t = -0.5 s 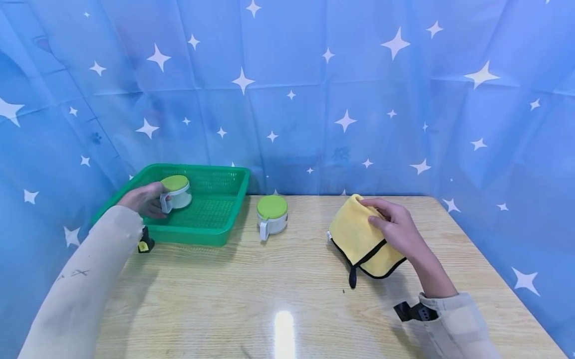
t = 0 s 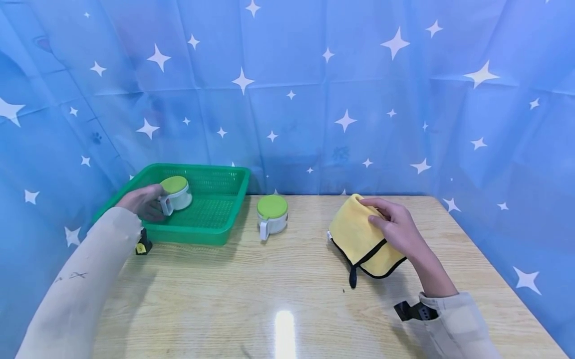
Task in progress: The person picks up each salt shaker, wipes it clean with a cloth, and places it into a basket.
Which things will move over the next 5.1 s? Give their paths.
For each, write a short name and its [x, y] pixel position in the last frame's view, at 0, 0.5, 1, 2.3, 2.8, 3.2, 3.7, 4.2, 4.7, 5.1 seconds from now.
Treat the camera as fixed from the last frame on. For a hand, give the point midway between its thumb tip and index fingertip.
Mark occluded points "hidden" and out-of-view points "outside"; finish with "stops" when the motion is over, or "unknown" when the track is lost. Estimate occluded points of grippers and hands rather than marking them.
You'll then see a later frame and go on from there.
left hand: [173, 199] [167, 185] [201, 174] [278, 206] [278, 210] [276, 212] [278, 222] stops

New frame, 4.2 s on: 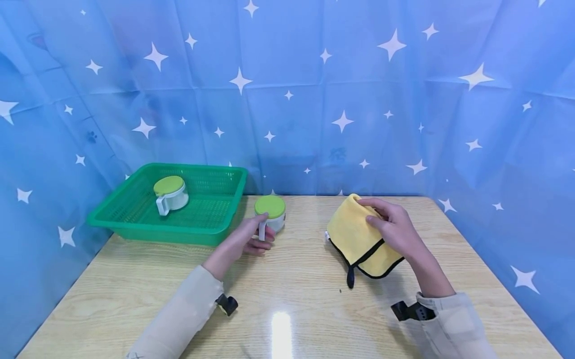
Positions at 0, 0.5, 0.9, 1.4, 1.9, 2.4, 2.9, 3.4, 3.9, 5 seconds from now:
salt shaker with green lid: [270, 214] [270, 214] [270, 212] [283, 206] [302, 208] [311, 208] [313, 205] [312, 203] stops
yellow cloth with black trim: [361, 238] [361, 239] [364, 240] [363, 241] [355, 246] [350, 250] [338, 257] [337, 261] [339, 259] [345, 256]
left hand: [277, 225] [276, 225] [275, 223] [285, 217] [299, 216] [306, 219] [310, 219] [309, 216] [304, 214] [303, 214]
right hand: [369, 209] [369, 207] [366, 207] [365, 208] [355, 214] [347, 218] [333, 227] [330, 231] [335, 226] [341, 221]

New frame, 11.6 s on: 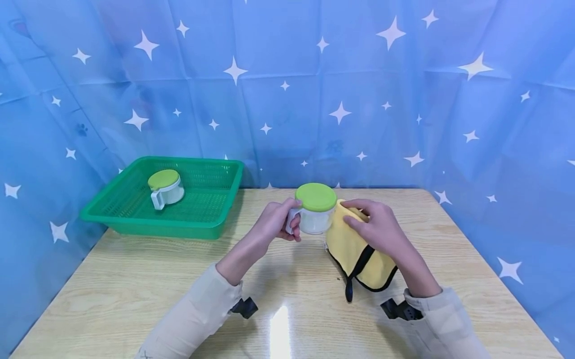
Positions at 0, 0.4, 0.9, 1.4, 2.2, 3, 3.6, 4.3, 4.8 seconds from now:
salt shaker with green lid: [315, 208] [315, 208] [317, 209] [315, 208] [314, 206] [321, 214] [325, 220] [327, 220] [331, 228]

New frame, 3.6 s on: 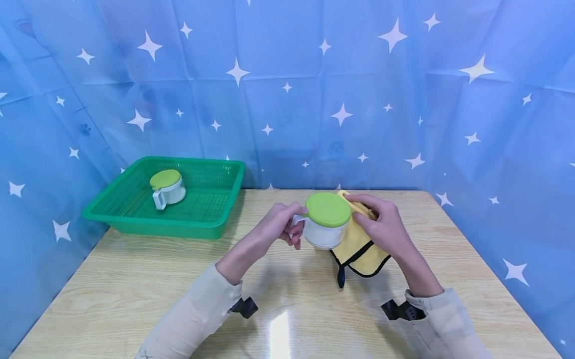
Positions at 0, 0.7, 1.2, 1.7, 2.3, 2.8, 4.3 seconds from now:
salt shaker with green lid: [326, 220] [328, 221] [332, 229] [337, 235] [338, 238] [321, 222] [235, 175]
yellow cloth with black trim: [358, 240] [356, 240] [354, 252] [353, 262] [357, 265] [357, 245] [358, 240]
left hand: [307, 222] [307, 223] [309, 226] [310, 230] [309, 231] [296, 218] [227, 176]
right hand: [356, 204] [353, 203] [347, 208] [344, 214] [342, 218] [354, 209] [363, 207]

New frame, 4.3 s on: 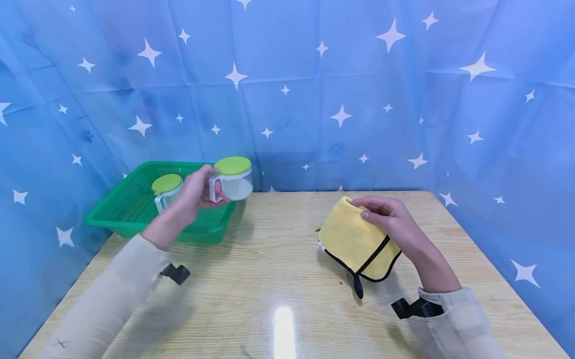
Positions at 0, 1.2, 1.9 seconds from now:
salt shaker with green lid: [234, 178] [201, 179] [203, 189]
left hand: [225, 180] [200, 172] [200, 188]

